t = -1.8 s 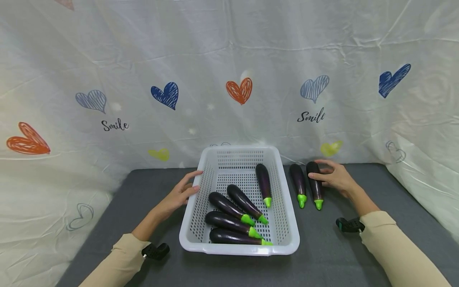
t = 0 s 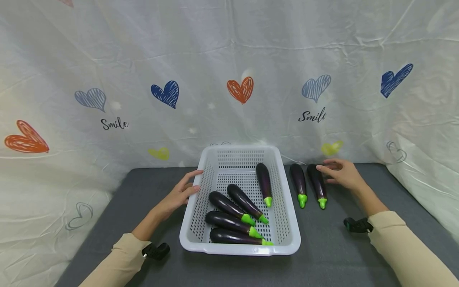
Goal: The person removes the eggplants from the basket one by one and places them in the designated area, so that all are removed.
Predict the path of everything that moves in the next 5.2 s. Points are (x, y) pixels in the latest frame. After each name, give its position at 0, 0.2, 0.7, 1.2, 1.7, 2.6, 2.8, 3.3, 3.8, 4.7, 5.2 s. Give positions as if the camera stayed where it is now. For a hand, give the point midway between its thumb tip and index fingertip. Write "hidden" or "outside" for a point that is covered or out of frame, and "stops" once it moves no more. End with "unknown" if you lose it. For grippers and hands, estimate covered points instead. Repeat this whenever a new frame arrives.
right hand: (320, 165) (321, 163) (322, 160) (304, 157) (287, 159) (266, 164) (261, 154) (246, 142) (241, 143) (228, 168) (225, 179)

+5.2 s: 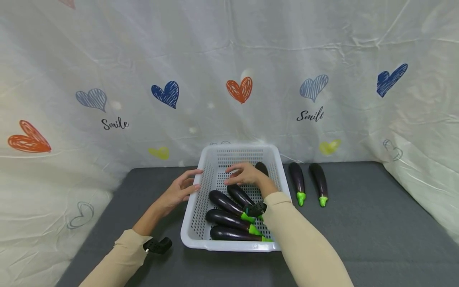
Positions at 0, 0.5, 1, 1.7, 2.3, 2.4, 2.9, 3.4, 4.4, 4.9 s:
purple eggplant with green stem: (244, 200) (244, 200) (244, 200) (242, 196) (238, 188) (237, 187) (230, 174) (236, 167) (254, 161) (260, 164)
right hand: (224, 178) (228, 183) (228, 188) (226, 180) (226, 169) (226, 168) (226, 151) (234, 148) (255, 141) (260, 145)

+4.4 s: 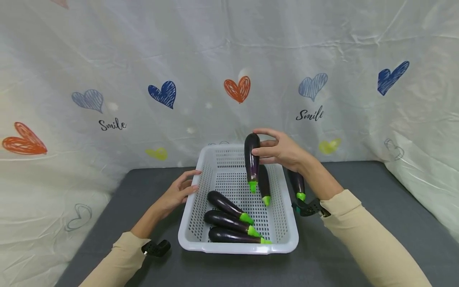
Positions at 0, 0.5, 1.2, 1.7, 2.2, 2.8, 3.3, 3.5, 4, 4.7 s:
purple eggplant with green stem: (252, 162) (258, 165) (266, 169) (274, 171) (284, 172) (308, 175) (323, 180) (328, 181) (334, 180) (333, 184)
right hand: (253, 141) (258, 145) (266, 150) (275, 151) (284, 152) (305, 154) (322, 160) (328, 160) (337, 162) (332, 168)

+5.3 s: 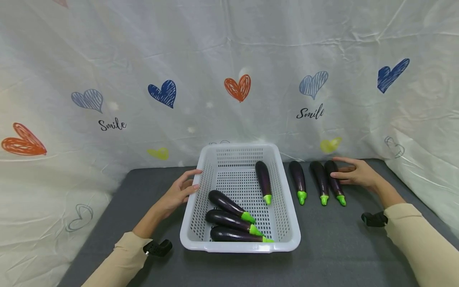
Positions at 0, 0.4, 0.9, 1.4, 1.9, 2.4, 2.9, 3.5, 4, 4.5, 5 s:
right hand: (332, 167) (337, 167) (341, 159) (320, 157) (297, 157) (281, 166) (265, 165) (241, 159) (230, 156) (217, 160) (210, 173)

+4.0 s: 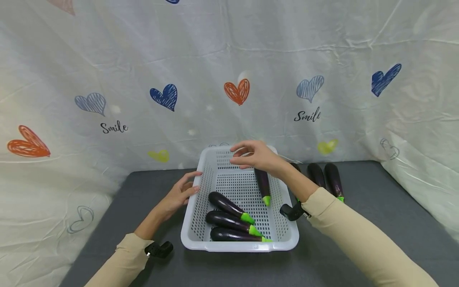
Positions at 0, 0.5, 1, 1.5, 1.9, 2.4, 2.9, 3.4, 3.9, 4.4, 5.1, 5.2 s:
plump purple eggplant with green stem: (230, 207) (230, 207) (230, 207) (230, 207) (230, 207) (230, 207) (231, 208) (231, 207) (230, 202) (227, 190) (235, 178) (236, 176)
right hand: (230, 157) (217, 162) (211, 175) (211, 185) (210, 189) (212, 191) (210, 195) (212, 196) (212, 190) (211, 175) (224, 159) (226, 157)

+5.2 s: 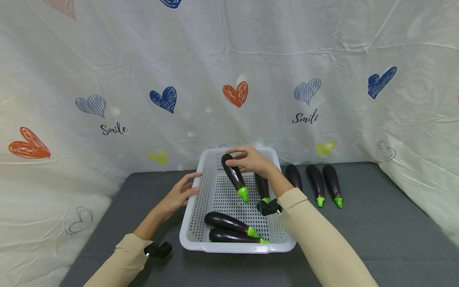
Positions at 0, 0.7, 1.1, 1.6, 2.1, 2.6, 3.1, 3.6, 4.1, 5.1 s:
plump purple eggplant with green stem: (235, 177) (241, 167) (248, 166) (261, 167) (275, 169) (288, 175) (302, 177) (322, 179) (336, 184) (350, 183)
right hand: (225, 158) (235, 151) (244, 150) (257, 150) (272, 152) (285, 158) (301, 159) (322, 160) (335, 166) (349, 168)

